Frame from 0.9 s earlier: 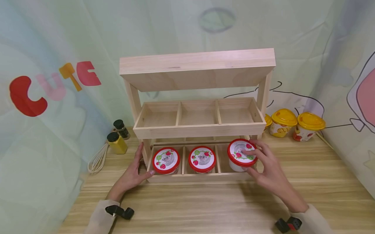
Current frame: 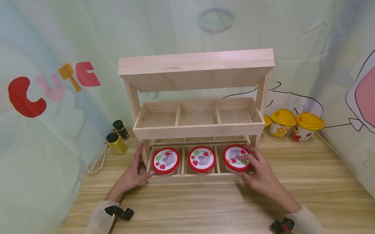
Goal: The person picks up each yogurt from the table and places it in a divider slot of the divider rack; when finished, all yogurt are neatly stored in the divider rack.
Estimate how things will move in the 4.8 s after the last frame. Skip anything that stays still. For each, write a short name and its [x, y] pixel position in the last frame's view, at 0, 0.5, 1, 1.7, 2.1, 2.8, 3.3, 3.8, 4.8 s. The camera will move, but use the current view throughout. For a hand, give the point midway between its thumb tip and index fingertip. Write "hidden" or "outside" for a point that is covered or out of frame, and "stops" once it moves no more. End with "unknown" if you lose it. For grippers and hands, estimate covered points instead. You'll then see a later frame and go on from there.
right hand: [231, 165] [234, 164] [245, 161] [256, 149] [257, 142] [255, 133] [253, 129] [250, 127] [248, 124]

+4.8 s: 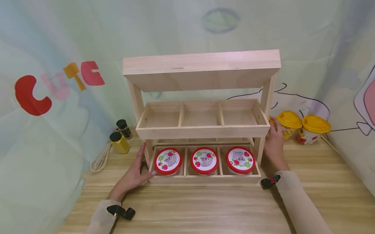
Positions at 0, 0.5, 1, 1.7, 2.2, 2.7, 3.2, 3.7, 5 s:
yogurt cup with yellow lid: [271, 124] [271, 122] [276, 118] [284, 108] [293, 105] [298, 103] [292, 100] [268, 100] [214, 98]
right hand: [252, 126] [254, 126] [263, 120] [275, 111] [287, 107] [294, 106] [291, 103] [266, 106] [212, 101]

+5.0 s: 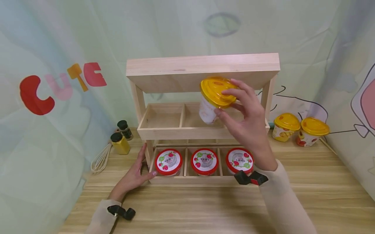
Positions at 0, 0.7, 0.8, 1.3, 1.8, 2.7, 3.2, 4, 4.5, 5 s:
yogurt cup with yellow lid: [215, 99] [193, 99] [190, 99] [177, 99] [169, 100] [163, 109] stops
right hand: [213, 102] [190, 102] [187, 102] [174, 103] [165, 104] [157, 111] [156, 110] [176, 107] [195, 111] [211, 115]

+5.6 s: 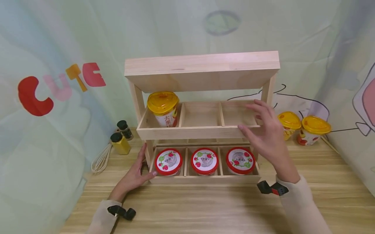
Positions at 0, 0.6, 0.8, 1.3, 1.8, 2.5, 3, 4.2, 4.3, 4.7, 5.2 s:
right hand: [235, 117] [259, 111] [267, 109] [277, 110] [278, 116] [274, 121] [274, 121] [270, 127] stops

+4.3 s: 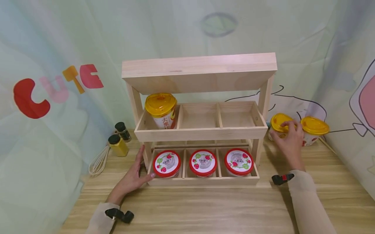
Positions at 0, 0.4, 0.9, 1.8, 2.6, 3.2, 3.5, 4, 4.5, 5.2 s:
yogurt cup with yellow lid: [281, 127] [279, 128] [279, 129] [284, 124] [289, 116] [297, 108] [297, 107] [300, 105] [299, 102] [281, 102]
right hand: [269, 129] [268, 128] [267, 128] [269, 122] [275, 114] [284, 108] [285, 108] [288, 106] [289, 103] [271, 104]

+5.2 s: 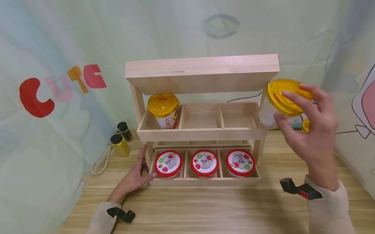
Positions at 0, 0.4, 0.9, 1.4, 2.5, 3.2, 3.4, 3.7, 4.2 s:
yogurt cup with yellow lid: [282, 103] [267, 102] [250, 103] [236, 103] [209, 103] [206, 109] stops
right hand: [273, 105] [257, 104] [240, 104] [227, 104] [200, 105] [196, 113] [196, 113] [196, 112] [204, 112]

